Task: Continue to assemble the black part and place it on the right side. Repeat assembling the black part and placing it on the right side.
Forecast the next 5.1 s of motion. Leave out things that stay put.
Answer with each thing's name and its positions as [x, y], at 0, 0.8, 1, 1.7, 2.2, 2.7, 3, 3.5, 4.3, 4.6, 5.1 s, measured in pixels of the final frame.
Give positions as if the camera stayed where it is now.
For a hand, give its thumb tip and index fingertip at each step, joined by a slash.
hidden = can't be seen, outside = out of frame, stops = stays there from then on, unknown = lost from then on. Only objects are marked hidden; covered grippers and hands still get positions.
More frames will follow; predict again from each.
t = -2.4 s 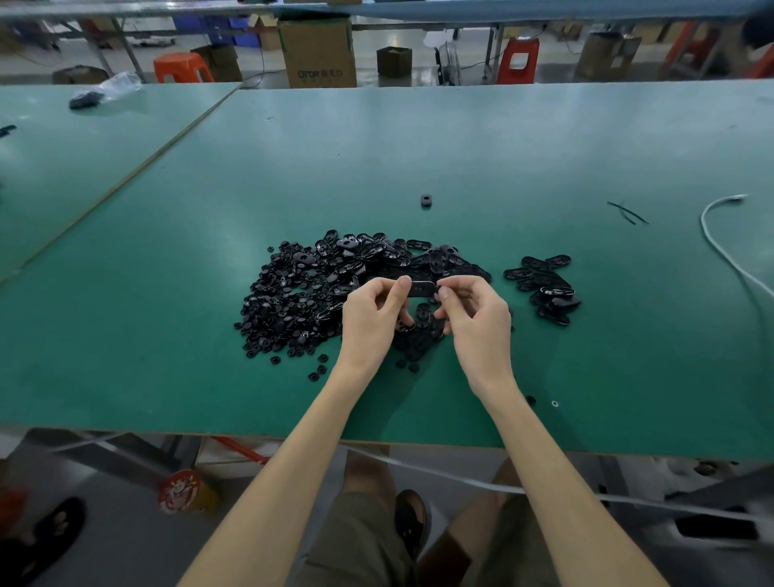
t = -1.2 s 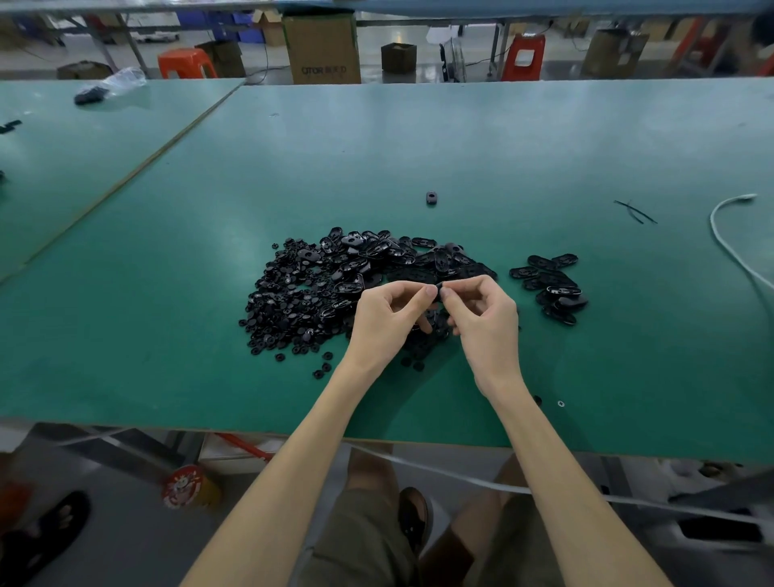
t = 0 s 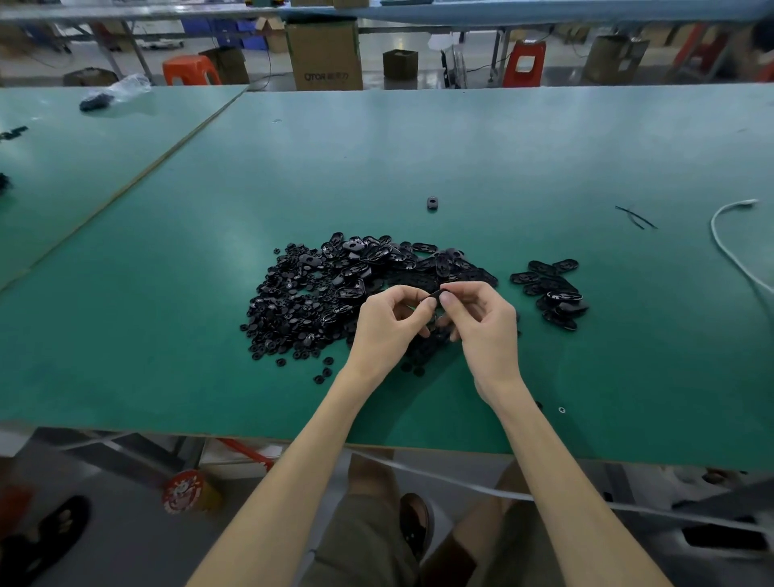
black oval plastic part: [435, 298] [424, 304] [436, 297] [441, 285] [537, 273] hidden hidden hidden hidden hidden hidden
left hand: [431, 302]/[429, 305] [425, 309]/[430, 306] [431, 301]/[432, 296] [437, 287]/[437, 281] [536, 270]/[535, 268] [464, 267]/[476, 261] [375, 282]/[372, 270] [357, 268]/[355, 273] [370, 272]/[370, 275] [329, 296]/[327, 290] [336, 281]/[336, 280]
right hand: [445, 298]/[444, 292] [434, 304]/[438, 301] [443, 298]/[447, 294] [449, 297]/[452, 283] [483, 307]/[462, 294] [451, 310]/[444, 301] [447, 305]/[445, 295] [446, 306]/[442, 297] [431, 306]/[433, 294] stops

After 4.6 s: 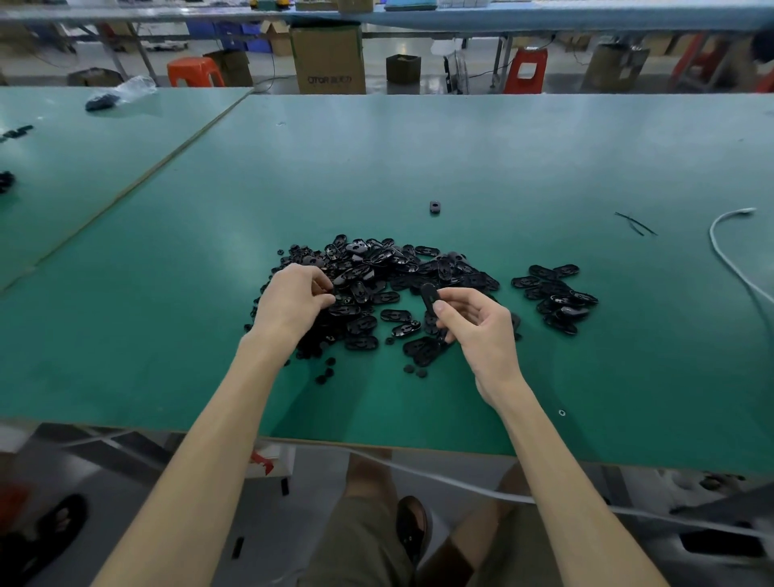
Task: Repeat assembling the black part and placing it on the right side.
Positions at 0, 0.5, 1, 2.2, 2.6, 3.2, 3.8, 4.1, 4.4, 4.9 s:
black oval plastic part: [431, 299] [431, 298] [440, 295] [440, 294] [441, 293] [436, 296] [445, 293] [448, 291] [453, 289] [440, 290]
left hand: [331, 298]/[330, 292] [339, 282]/[339, 281] [424, 290]/[427, 284] [424, 294]/[424, 284] [427, 296]/[426, 291] [429, 298]/[427, 296] [432, 303]/[441, 290] [429, 300]/[442, 286] [433, 309]/[448, 282] [428, 291]/[433, 286]
right hand: [436, 307]/[437, 296] [437, 306]/[438, 295] [440, 306]/[444, 287] [451, 301]/[448, 286] [444, 305]/[446, 285] [436, 308]/[440, 290] [445, 306]/[451, 291] [446, 305]/[454, 290] [448, 303]/[458, 280] [438, 309]/[446, 284]

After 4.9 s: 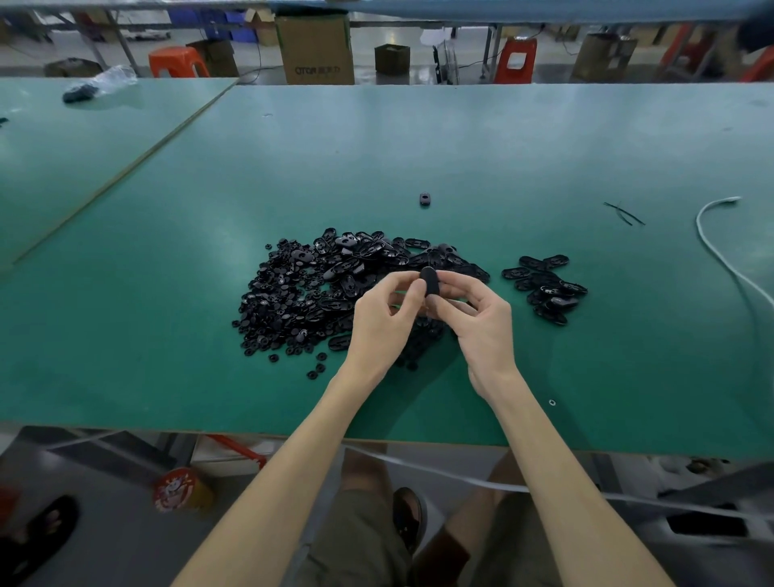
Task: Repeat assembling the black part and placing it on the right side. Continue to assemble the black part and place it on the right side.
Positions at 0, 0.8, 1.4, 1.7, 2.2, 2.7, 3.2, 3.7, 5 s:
black oval plastic part: [429, 282] [430, 287] [420, 295] [429, 288] [445, 259] [578, 287] stops
left hand: [418, 284]/[422, 278] [418, 295]/[427, 277] [412, 301]/[428, 287] [420, 297]/[429, 277] [435, 272]/[443, 256] [524, 260]/[535, 250] [371, 278]/[371, 270] [371, 279]/[371, 283] [321, 277]/[322, 281]
right hand: [428, 301]/[436, 276] [434, 289]/[435, 289] [426, 299]/[430, 298] [434, 292]/[437, 293] [443, 290]/[441, 284] [450, 299]/[435, 293] [439, 298]/[435, 288] [435, 299]/[431, 291] [429, 300]/[428, 291]

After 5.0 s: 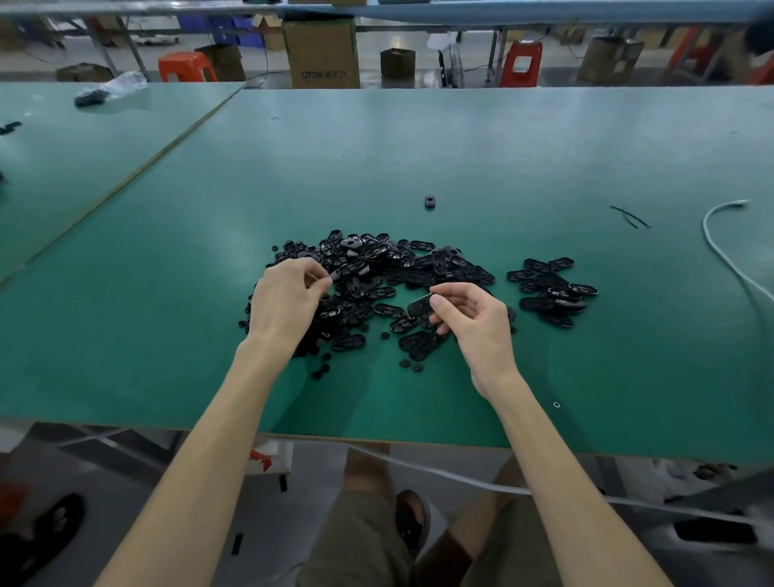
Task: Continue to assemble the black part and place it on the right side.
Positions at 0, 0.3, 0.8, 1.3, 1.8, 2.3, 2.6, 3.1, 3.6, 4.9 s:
black oval plastic part: [422, 305] [422, 305] [428, 300] [431, 298] [435, 289] [437, 288] [436, 289] [434, 294] [433, 294] [429, 283]
left hand: [327, 278]/[328, 282] [326, 273]/[325, 276] [414, 278]/[415, 272] [416, 283]/[417, 273] [421, 286]/[423, 281] [428, 293]/[428, 289] [427, 294]/[427, 291] [424, 295]/[426, 294] [424, 294]/[423, 288] [422, 294]/[429, 266]

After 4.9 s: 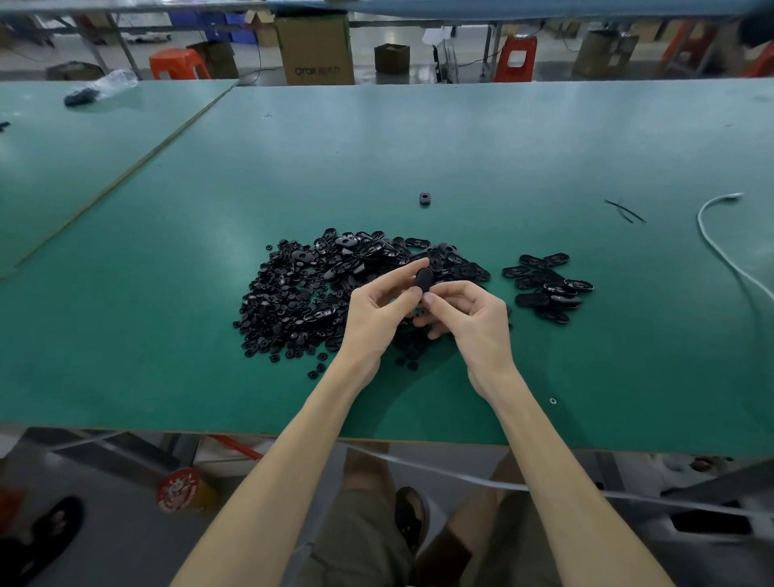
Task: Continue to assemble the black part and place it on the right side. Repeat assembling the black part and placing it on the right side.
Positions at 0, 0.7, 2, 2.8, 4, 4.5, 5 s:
black oval plastic part: [423, 281] [427, 283] [429, 279] [530, 301] stops
left hand: [417, 292]/[424, 263] [416, 291]/[426, 270] [419, 285]/[431, 268] [480, 249]/[498, 242] [379, 292]/[379, 286] [300, 282]/[303, 281] [312, 284]/[311, 283]
right hand: [426, 297]/[429, 293] [423, 300]/[430, 297] [430, 300]/[431, 297] [437, 307]/[435, 314] [427, 302]/[424, 297] stops

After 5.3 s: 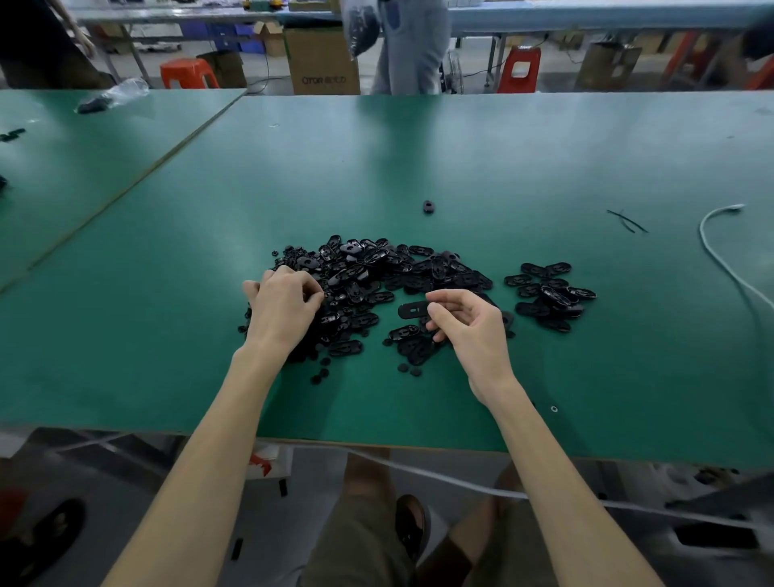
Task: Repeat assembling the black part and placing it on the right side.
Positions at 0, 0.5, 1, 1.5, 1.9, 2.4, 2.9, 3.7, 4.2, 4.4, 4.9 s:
black oval plastic part: [415, 310] [414, 310] [413, 310] [424, 304] [429, 298] [430, 299] [430, 298] [433, 299] [428, 300] stops
left hand: [318, 288]/[320, 293] [338, 292]/[337, 292] [339, 283]/[342, 277] [403, 289]/[403, 283] [403, 292]/[407, 281] [406, 292]/[406, 283] [400, 285]/[405, 285] [419, 301]/[419, 296] [421, 308]/[420, 301] [420, 305]/[414, 300] [420, 302]/[421, 288]
right hand: [431, 309]/[428, 299] [430, 310]/[428, 300] [430, 309]/[427, 299] [442, 303]/[435, 294] [448, 301]/[443, 292] [448, 302]/[443, 293] [449, 299]/[443, 292] [449, 300]/[443, 291] [438, 304]/[436, 296] stops

